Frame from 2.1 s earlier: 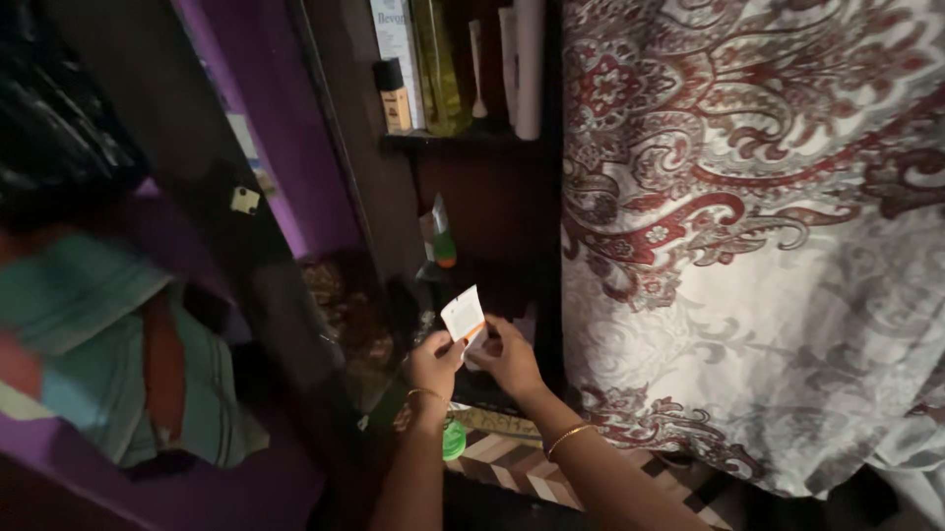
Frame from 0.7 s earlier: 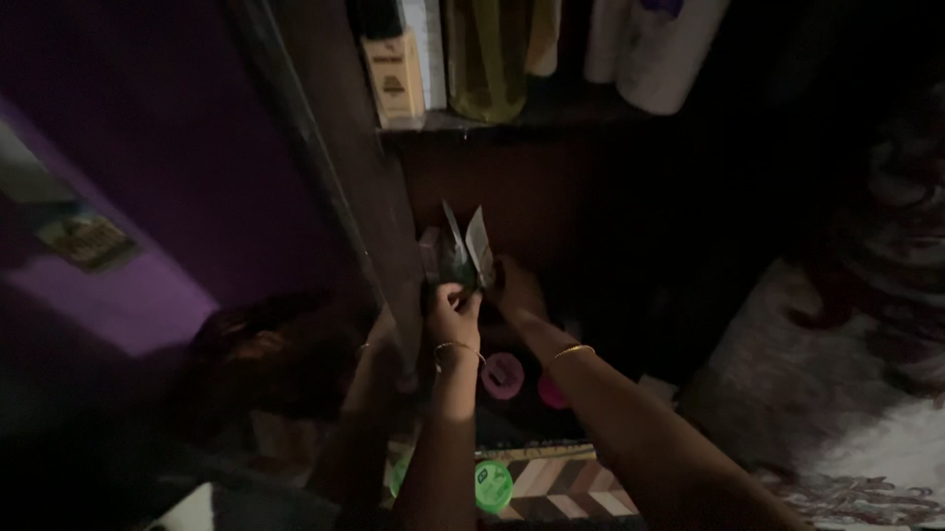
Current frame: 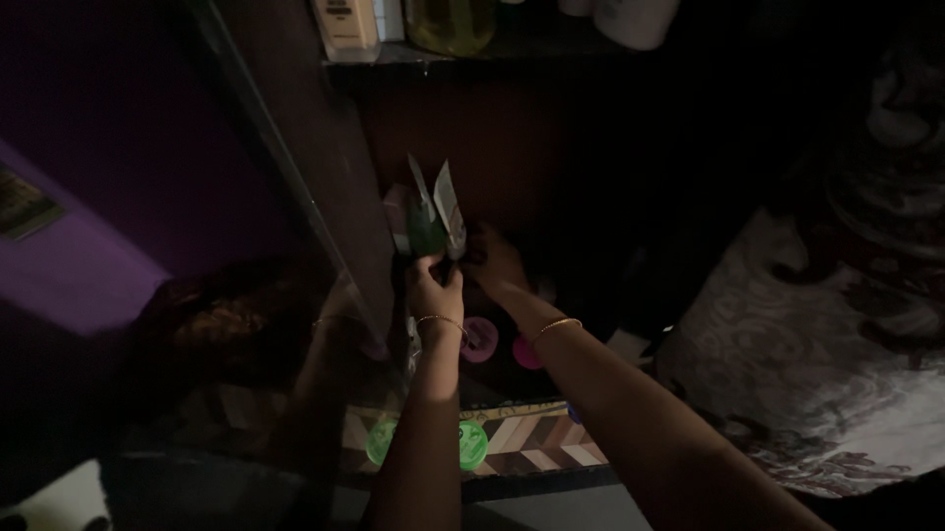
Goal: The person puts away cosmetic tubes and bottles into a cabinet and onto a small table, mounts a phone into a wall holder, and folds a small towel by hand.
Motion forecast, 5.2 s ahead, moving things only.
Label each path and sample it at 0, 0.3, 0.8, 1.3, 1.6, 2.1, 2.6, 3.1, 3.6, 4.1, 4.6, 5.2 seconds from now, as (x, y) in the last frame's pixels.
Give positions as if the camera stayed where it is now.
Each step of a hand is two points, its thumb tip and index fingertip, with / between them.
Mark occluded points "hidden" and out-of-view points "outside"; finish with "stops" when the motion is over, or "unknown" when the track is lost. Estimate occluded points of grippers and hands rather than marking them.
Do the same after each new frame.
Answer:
white tube with orange marking: (449, 209) (452, 179) stops
left hand: (457, 267)/(437, 256) (453, 276)/(437, 269) (511, 318)/(496, 315) (858, 490)/(829, 474) outside outside outside outside outside outside outside outside
right hand: (462, 268)/(478, 223) (491, 230)/(482, 237) (557, 342)/(567, 289) (916, 507)/(904, 481) outside outside outside outside outside outside outside outside

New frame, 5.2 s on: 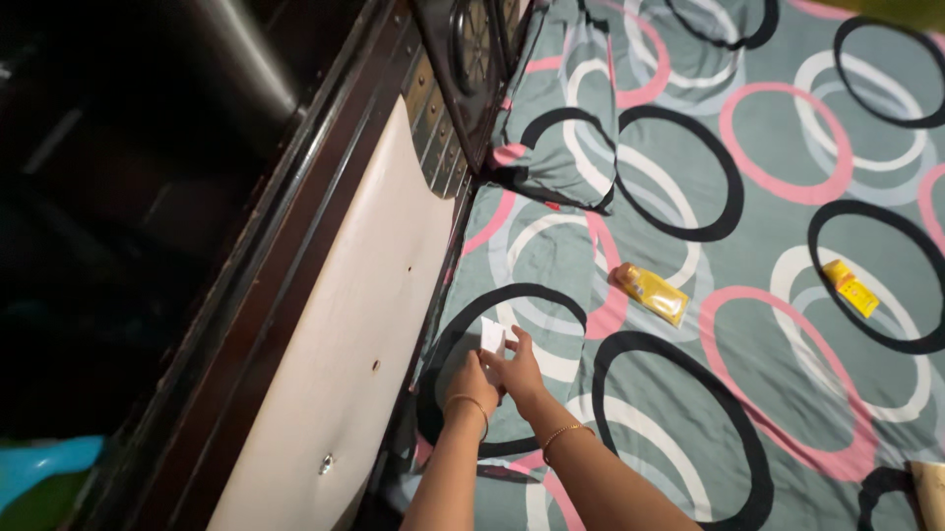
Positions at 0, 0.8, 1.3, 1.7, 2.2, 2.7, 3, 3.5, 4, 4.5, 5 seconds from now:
small white tube with dark cap: (492, 342) (380, 282) (76, 513) outside hidden hidden hidden hidden hidden hidden hidden
left hand: (503, 386)/(480, 355) (399, 369)/(366, 340) outside outside unknown
right hand: (482, 355)/(516, 328) (348, 337)/(388, 267) outside unknown

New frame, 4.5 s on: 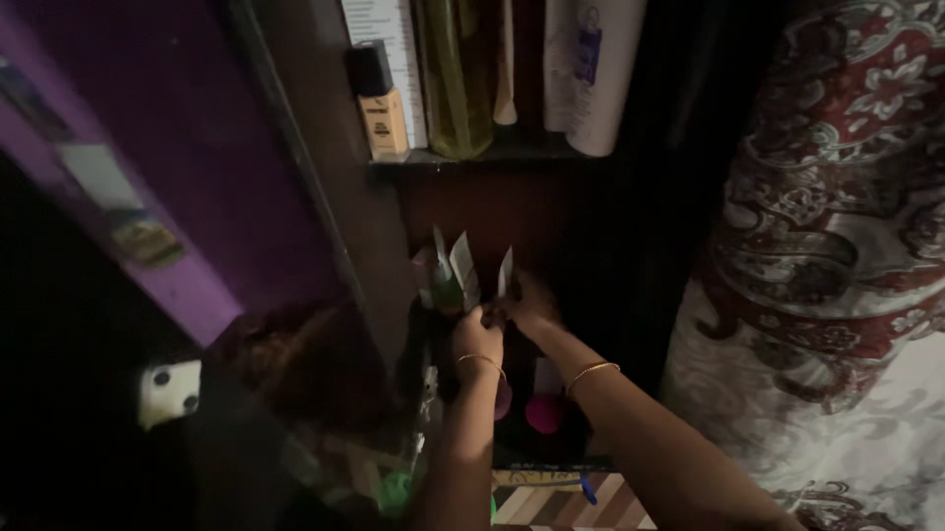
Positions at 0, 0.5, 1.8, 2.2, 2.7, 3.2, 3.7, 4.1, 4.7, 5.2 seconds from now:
left hand: (500, 312)/(491, 305) (504, 328)/(497, 319) (613, 395)/(609, 397) outside outside outside outside outside outside outside
right hand: (500, 299)/(513, 268) (494, 302)/(507, 271) (621, 404)/(608, 389) outside outside outside unknown

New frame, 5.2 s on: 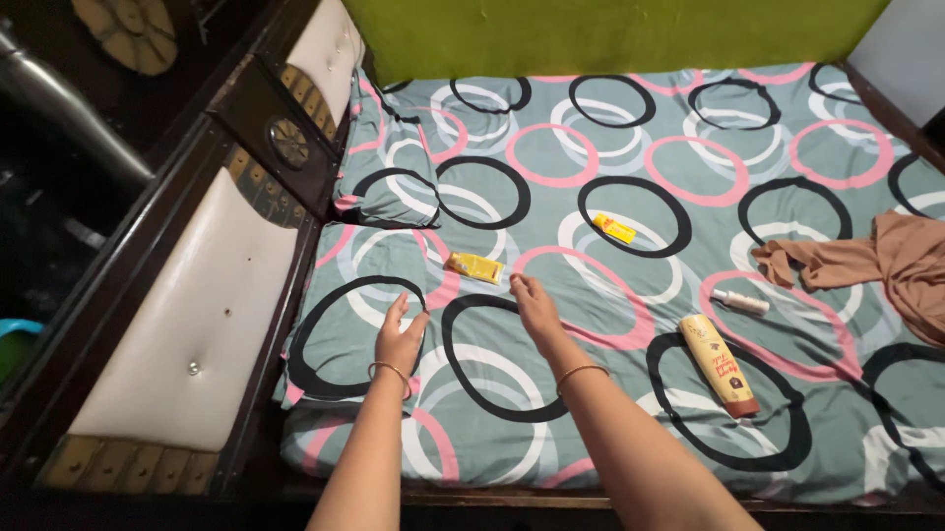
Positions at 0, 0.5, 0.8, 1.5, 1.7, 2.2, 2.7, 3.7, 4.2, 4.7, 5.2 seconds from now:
large yellow tube: (475, 267) (475, 267) (475, 267) (475, 267) (475, 267) (444, 319) (447, 345) (439, 188) (291, 191) outside outside
left hand: (427, 314)/(404, 292) (404, 285)/(392, 274) (402, 253)/(397, 247) (401, 276)/(396, 271) (418, 286)/(412, 274) (424, 315)/(420, 292) (423, 356)/(423, 336) (436, 222)/(411, 210) (312, 241)/(275, 241) (49, 413)/outside outside
right hand: (516, 279)/(513, 277) (503, 258)/(505, 261) (502, 257)/(503, 260) (485, 278)/(484, 282) (479, 285)/(479, 288) (469, 330)/(481, 330) (458, 350)/(466, 350) (456, 202)/(455, 195) (314, 201)/(312, 197) (40, 347)/(36, 342) outside

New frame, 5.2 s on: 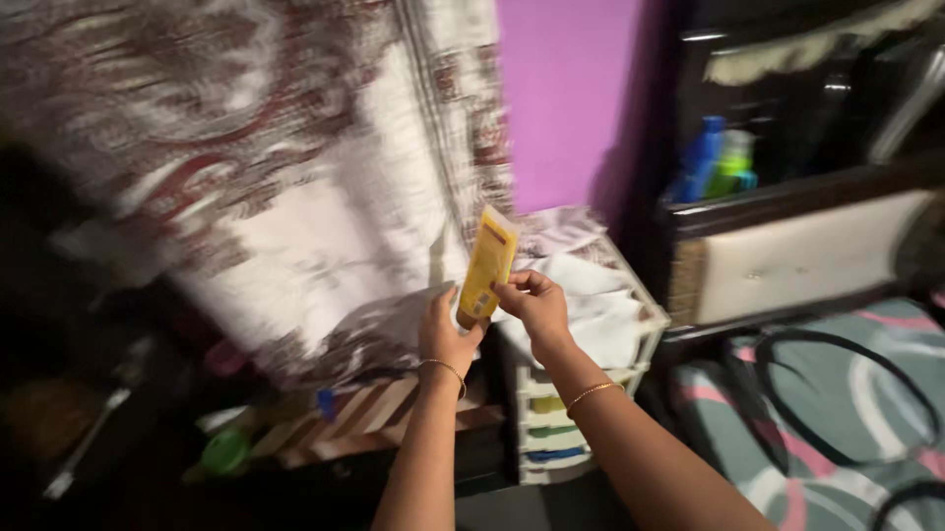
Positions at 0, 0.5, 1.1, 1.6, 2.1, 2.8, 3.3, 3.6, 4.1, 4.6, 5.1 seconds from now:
large yellow tube: (487, 268) (212, 337) (49, 284) (44, 223) (93, 203) (116, 209) (122, 208) (136, 204) (136, 204) hidden hidden
left hand: (486, 318)/(458, 288) (248, 379)/(201, 350) (106, 324)/(57, 299) (85, 267)/(52, 240) (101, 239)/(101, 225) (114, 241)/(103, 223) (110, 237)/(107, 234) (117, 245)/(124, 244) (163, 293)/(162, 285) (330, 365)/(331, 358) (485, 404)/(494, 381)
right hand: (499, 285)/(503, 284) (235, 351)/(246, 348) (71, 305)/(79, 299) (48, 247)/(55, 238) (69, 223)/(83, 213) (111, 236)/(123, 229) (113, 238)/(139, 220) (130, 250)/(154, 225) (154, 289)/(173, 284) (336, 353)/(341, 340) (528, 423)/(544, 412)

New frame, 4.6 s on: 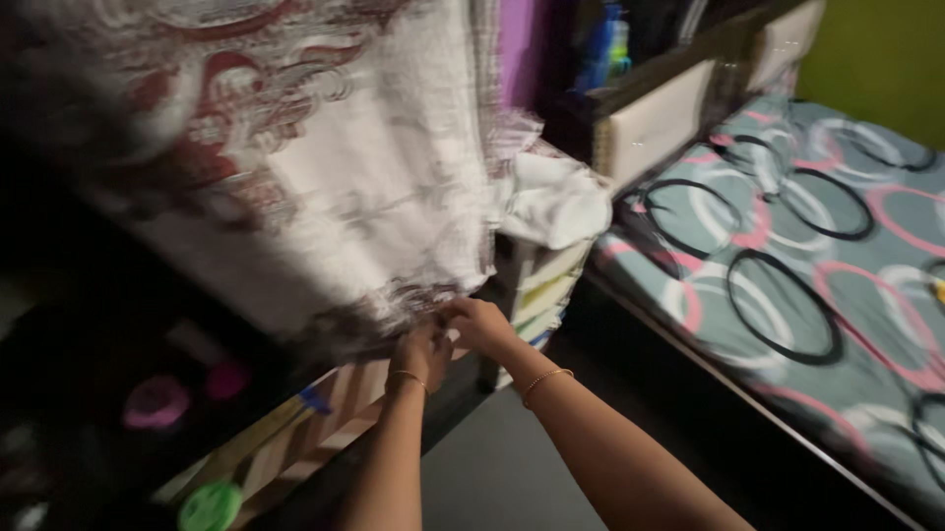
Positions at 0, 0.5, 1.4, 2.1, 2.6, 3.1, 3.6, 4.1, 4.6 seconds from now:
blue plastic bottle: (600, 49) (600, 49) (600, 49) (600, 49) (600, 49) (622, 69) (622, 70) (640, 39) (639, 60)
left hand: (451, 337)/(438, 334) (626, 299)/(619, 279) (711, 200)/(705, 196) (751, 85)/(740, 81) (692, 66)/(685, 56) (662, 69)/(641, 43) (647, 80)/(631, 64) (679, 50)/(661, 20) (702, 71)/(674, 53)
right hand: (454, 323)/(445, 311) (668, 296)/(668, 285) (746, 199)/(742, 199) (768, 86)/(756, 86) (704, 65)/(695, 57) (661, 64)/(663, 42) (650, 62)/(660, 41) (683, 24)/(692, 6) (705, 43)/(700, 34)

